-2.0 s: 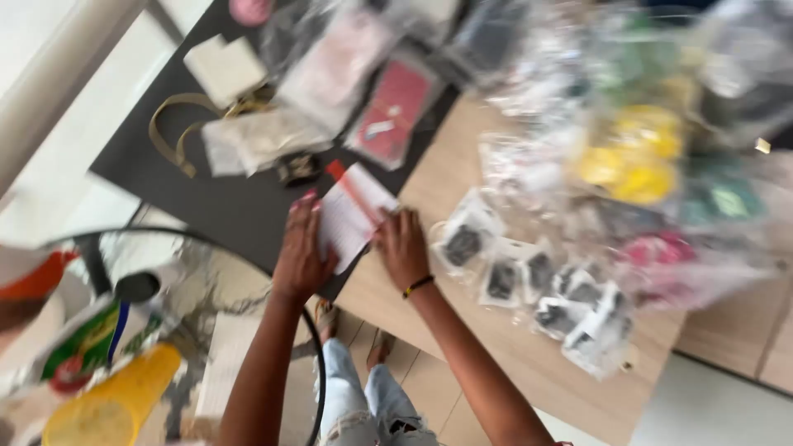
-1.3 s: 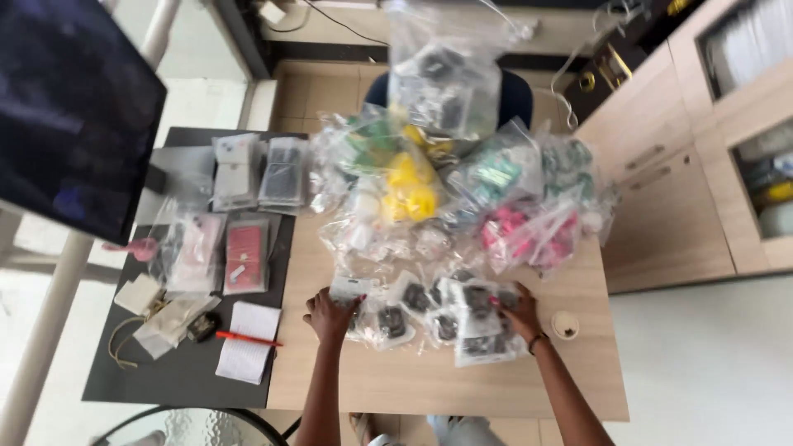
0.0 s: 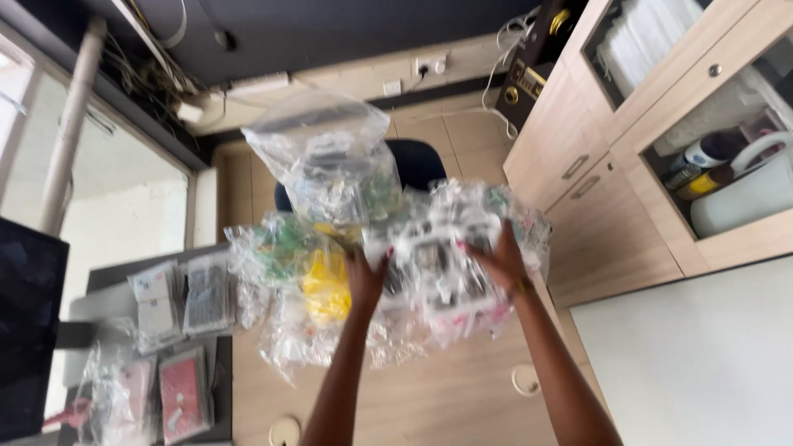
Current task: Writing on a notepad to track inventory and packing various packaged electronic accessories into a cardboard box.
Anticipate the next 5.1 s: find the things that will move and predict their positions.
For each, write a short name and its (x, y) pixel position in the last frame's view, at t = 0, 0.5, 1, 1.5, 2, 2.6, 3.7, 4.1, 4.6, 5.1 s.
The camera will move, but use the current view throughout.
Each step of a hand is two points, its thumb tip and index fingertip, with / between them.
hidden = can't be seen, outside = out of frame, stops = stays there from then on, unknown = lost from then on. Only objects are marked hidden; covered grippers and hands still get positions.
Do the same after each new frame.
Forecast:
orange-red pen: outside outside outside outside (225, 444) (234, 442) outside stops
bunch of white packets with black accessories: (436, 266) (446, 253) (431, 256) stops
left hand: (390, 258)/(358, 247) (443, 264)/(412, 226) (412, 412)/(385, 384) outside outside outside stops
right hand: (459, 253)/(489, 226) (486, 243)/(504, 225) (473, 313)/(481, 299) outside outside outside outside stops

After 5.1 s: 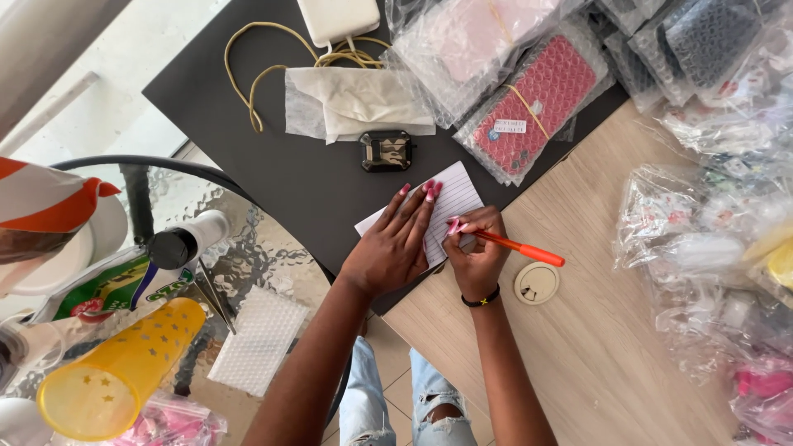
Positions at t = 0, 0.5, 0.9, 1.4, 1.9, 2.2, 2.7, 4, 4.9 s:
orange-red pen: (512, 244) (525, 231) (543, 330) (484, 229) hidden hidden hidden hidden hidden
open cardboard box: hidden hidden hidden outside outside outside outside (176, 429) (175, 431)
left hand: (420, 244)/(435, 196) (421, 245)/(436, 196) (430, 245)/(441, 197) (471, 423)/(468, 392) outside outside outside outside outside
right hand: (451, 226)/(464, 231) (455, 228)/(473, 230) (483, 312)/(479, 301) (489, 272)/(490, 277) (505, 348)/(491, 337) (390, 422)/(389, 423) (221, 444)/(227, 433) (146, 405)/(134, 414) (184, 381)/(184, 372)

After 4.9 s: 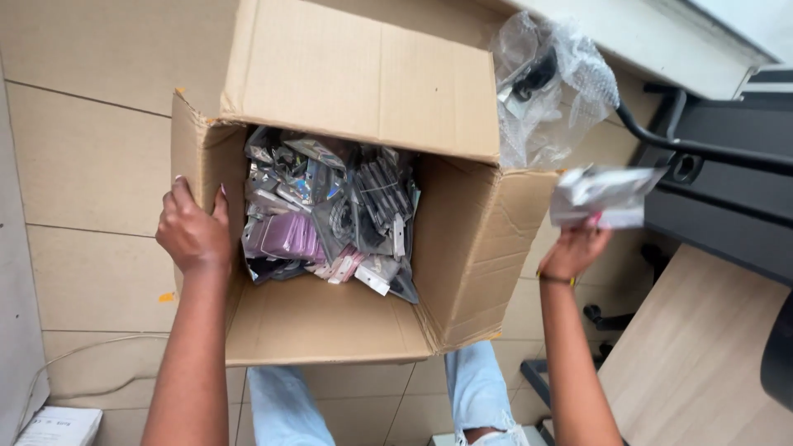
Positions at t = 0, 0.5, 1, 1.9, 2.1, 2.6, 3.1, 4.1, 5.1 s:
open cardboard box: (341, 204) (345, 201) (339, 203) (341, 208) (335, 203) (344, 206) (347, 207) (341, 206) (247, 205)
silver pouch with black coiled cable: (602, 198) (538, 106) stops
holographic silver pouch: hidden hidden (406, 203) (439, 31) stops
white packaged phone case: hidden hidden hidden (433, 215) (581, 153) (343, 235) hidden hidden hidden
silver pouch with dark grey cable: hidden hidden hidden hidden hidden hidden (380, 222) (416, 251) (511, 61)
left hand: (221, 194)/(183, 181) (222, 190)/(183, 176) (218, 191)/(181, 179) (219, 192)/(181, 180) (223, 192)/(183, 179) (220, 191)/(181, 178) (217, 186)/(179, 176) (218, 189)/(180, 176) (259, 253)/(253, 233)
right hand: (590, 213)/(593, 203) (318, 257)/(341, 220) (446, 219)/(444, 214) (478, 241)/(477, 234) (578, 210)/(571, 198) (388, 268)/(383, 242) (383, 228)/(391, 228) (431, 269)/(433, 254) (378, 150)/(391, 112)

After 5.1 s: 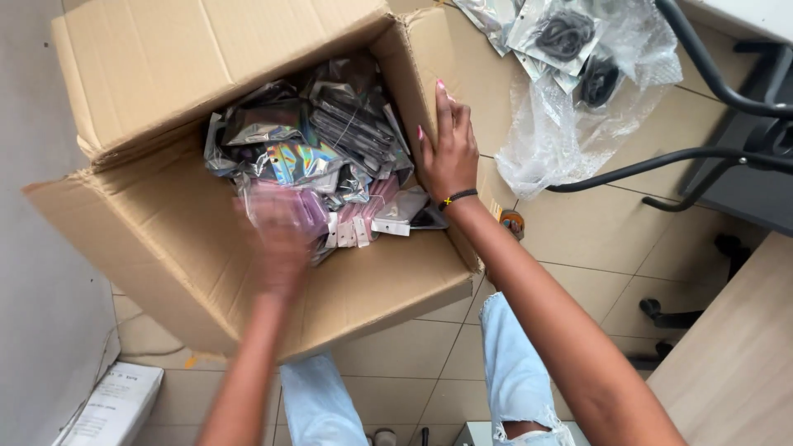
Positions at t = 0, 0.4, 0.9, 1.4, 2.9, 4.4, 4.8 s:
open cardboard box: (291, 180) (302, 162) (311, 159) (301, 148) (324, 144) (313, 155) (311, 146)
holographic silver pouch: hidden (420, 193) (576, 80) (564, 3) (564, 3) hidden hidden
large holographic silver pouch: hidden hidden hidden hidden hidden (470, 126) (564, 3)
left hand: (301, 229)/(296, 209) (415, 208)/(420, 190) (493, 100)/(477, 79) (378, 107)/(380, 104) (270, 156)/(277, 139) (487, 131)/(442, 118) (253, 162)/(242, 168)
right hand: (424, 124)/(441, 81) (423, 124)/(444, 83) (425, 128)/(446, 92) (421, 125)/(442, 86) (429, 132)/(449, 95) (474, 155)/(449, 120) (422, 136)/(441, 100)

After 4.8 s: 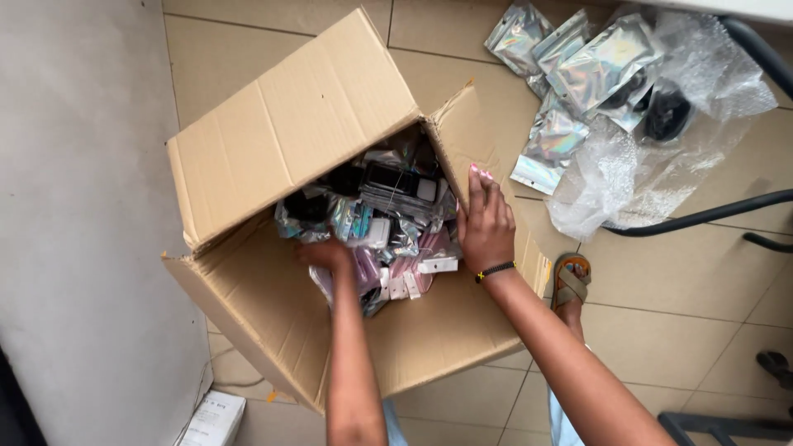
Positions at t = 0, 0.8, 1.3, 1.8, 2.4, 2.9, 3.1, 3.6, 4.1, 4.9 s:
open cardboard box: (357, 223) (347, 241) (355, 230) (347, 226) (357, 244) (365, 246) (359, 251) (345, 240) (353, 230) (367, 240)
clear-front pouch with black cable: hidden (533, 187) (504, 104) stops
pouch with black-and-white braided cable: hidden hidden hidden hidden (310, 245) (366, 253) (394, 257) (588, 65) (585, 42) (585, 42)
pouch with thick black cable: hidden hidden hidden hidden (345, 262) (424, 289) (413, 322) (562, 257) (633, 207) (584, 126)
left hand: (312, 229)/(303, 233) (500, 241)/(484, 211) (319, 216)/(312, 197) (332, 208)/(320, 189) (312, 269)/(299, 260) (378, 301)/(390, 261) (412, 309)/(414, 291) (588, 276)/(553, 203) (676, 214)/(660, 206) (406, 220)/(396, 202)

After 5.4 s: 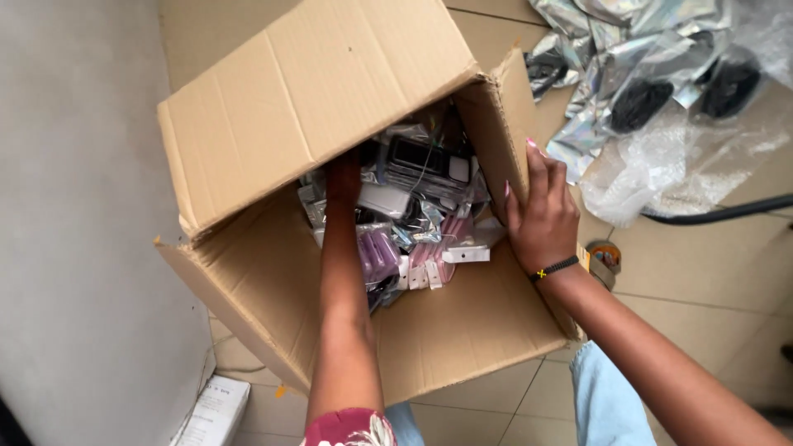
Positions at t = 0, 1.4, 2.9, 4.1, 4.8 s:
open cardboard box: (372, 211) (389, 243) (381, 225) (403, 237) (446, 285)
holographic silver pouch: hidden (676, 157) (612, 128) stops
bunch of silver pouches: hidden hidden (338, 222) (370, 296) (440, 356)
left hand: (356, 167)/(354, 156) (769, 126)/(699, 119) (323, 203)/(331, 195) (318, 277)/(306, 253) (393, 356)/(404, 331)
right hand: (508, 190)/(529, 150) (495, 202)/(514, 172) (513, 197)/(532, 160) (515, 204)/(538, 167) (555, 294)/(555, 253)

